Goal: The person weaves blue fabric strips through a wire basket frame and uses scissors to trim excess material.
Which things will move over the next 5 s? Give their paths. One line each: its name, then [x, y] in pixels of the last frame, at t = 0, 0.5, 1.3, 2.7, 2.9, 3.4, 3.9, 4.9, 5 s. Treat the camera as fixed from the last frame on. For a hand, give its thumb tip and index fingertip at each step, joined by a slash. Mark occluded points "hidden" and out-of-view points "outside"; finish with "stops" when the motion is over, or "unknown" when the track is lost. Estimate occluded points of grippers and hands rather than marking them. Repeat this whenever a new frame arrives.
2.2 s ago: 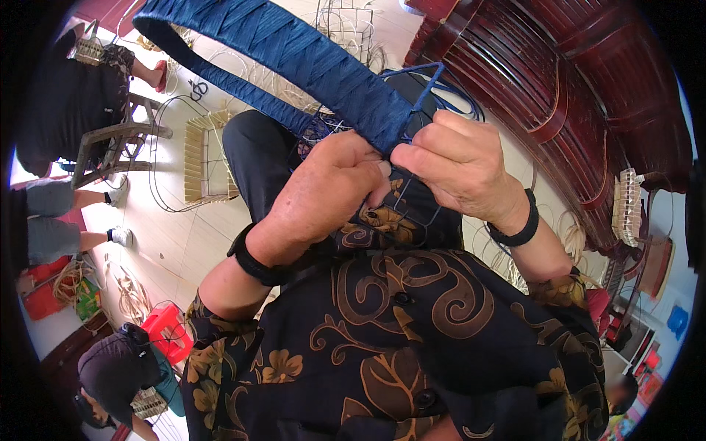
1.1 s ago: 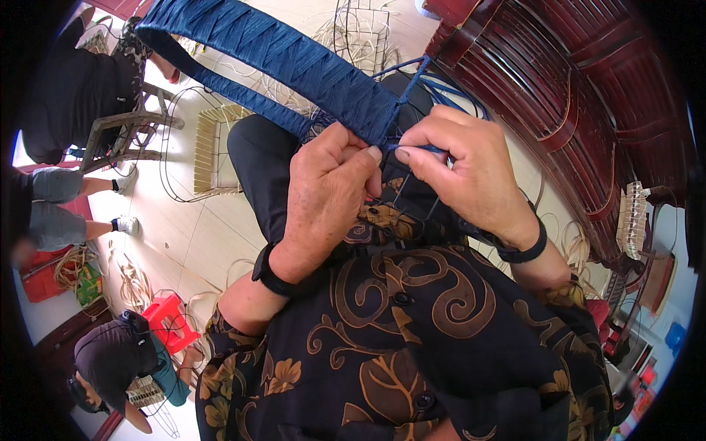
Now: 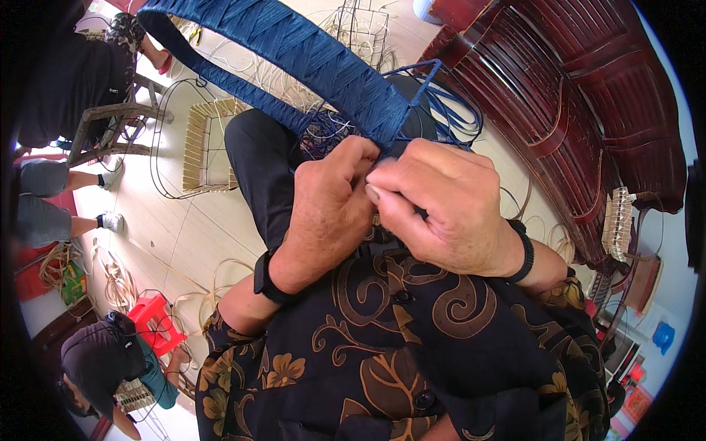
wire basket frame with blue woven handle: [360, 95] [353, 102] [354, 101] [353, 105] [355, 101] [357, 95] [363, 92] [344, 67] [344, 68]
blue fabric strip: [381, 163] [328, 191] [304, 160] [371, 158] [371, 154] [377, 172] [394, 175] [373, 133] [375, 109]
left hand: [382, 172]/[374, 166] [364, 149]/[369, 161] [351, 153]/[362, 171] [355, 165]/[363, 159] [360, 160]/[362, 158] [379, 157]/[373, 169] [379, 156]/[378, 165] [359, 139]/[362, 133] [360, 142]/[364, 140]
right hand: [383, 191]/[381, 186] [396, 156]/[384, 160] [394, 156]/[376, 155] [372, 158]/[362, 174] [391, 155]/[376, 154] [383, 196]/[400, 190] [410, 190]/[421, 185] [368, 108]/[366, 99] [372, 113]/[367, 113]

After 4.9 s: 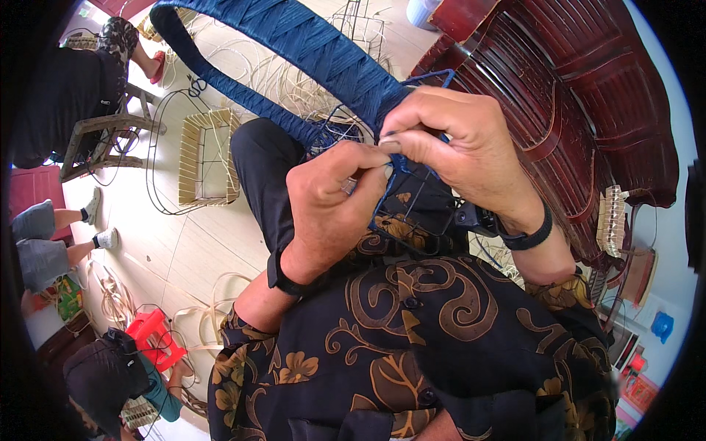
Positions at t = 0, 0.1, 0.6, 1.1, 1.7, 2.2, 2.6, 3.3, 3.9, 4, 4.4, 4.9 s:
wire basket frame with blue woven handle: [366, 90] [366, 91] [370, 91] [373, 99] [377, 99] [374, 100] [375, 102] [421, 116] [546, 223] [548, 231] [550, 229] [550, 219]
blue fabric strip: [397, 161] [401, 138] [399, 143] [398, 157] [395, 160] [390, 166] [396, 166] [438, 198] [510, 281] [513, 282] [535, 276] [548, 278]
left hand: [379, 165]/[383, 159] [380, 167]/[385, 165] [383, 168]/[381, 165] [383, 170]/[383, 168] [382, 168]/[382, 153] [379, 168]/[384, 151] [382, 166]/[388, 161] [425, 183]/[431, 188] [512, 264]/[511, 278] [516, 267]/[514, 280] [527, 261]/[520, 269] [527, 256]/[523, 262]
right hand: [394, 137]/[392, 127] [399, 143]/[393, 141] [407, 149]/[407, 143] [403, 156]/[398, 152] [414, 160]/[405, 146] [417, 173]/[409, 165] [416, 171]/[412, 161] [456, 188]/[442, 177] [507, 292]/[523, 287] [511, 294]/[525, 292] [531, 285]/[542, 285] [554, 282]/[551, 278]

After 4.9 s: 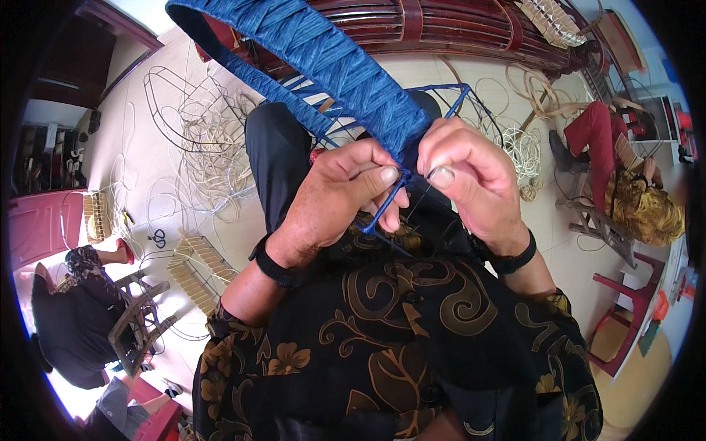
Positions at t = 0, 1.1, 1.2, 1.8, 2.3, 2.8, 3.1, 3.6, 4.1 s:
wire basket frame with blue woven handle: [381, 106] [354, 91] [358, 90] [375, 111] [374, 105] [372, 105] [377, 111] [380, 107] [341, 124]
blue fabric strip: [419, 176] [356, 131] [363, 137] [346, 166] [377, 160] [414, 162] [426, 148] [424, 167] [439, 164]
left hand: [393, 168]/[396, 177] [385, 170]/[395, 165] [385, 165]/[395, 159] [367, 164]/[368, 164] [385, 178]/[382, 160] [378, 178]/[392, 156] [383, 179]/[364, 160] [385, 180]/[399, 173] [406, 174]/[425, 170]
right hand: [434, 173]/[430, 170] [369, 130]/[366, 144] [381, 123]/[375, 139] [407, 177]/[395, 153] [404, 171]/[391, 150] [398, 165]/[396, 175] [446, 134]/[443, 180] [415, 183]/[426, 197] [453, 171]/[465, 190]

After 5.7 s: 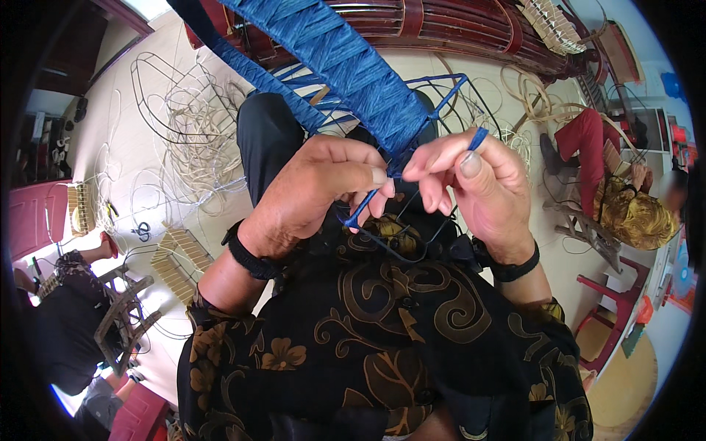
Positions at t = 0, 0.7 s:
blue fabric strip: [469, 149] [334, 172]
left hand: [381, 175]/[385, 194] [374, 177]/[382, 179]
right hand: [464, 150]/[428, 170] [334, 198]/[363, 209]

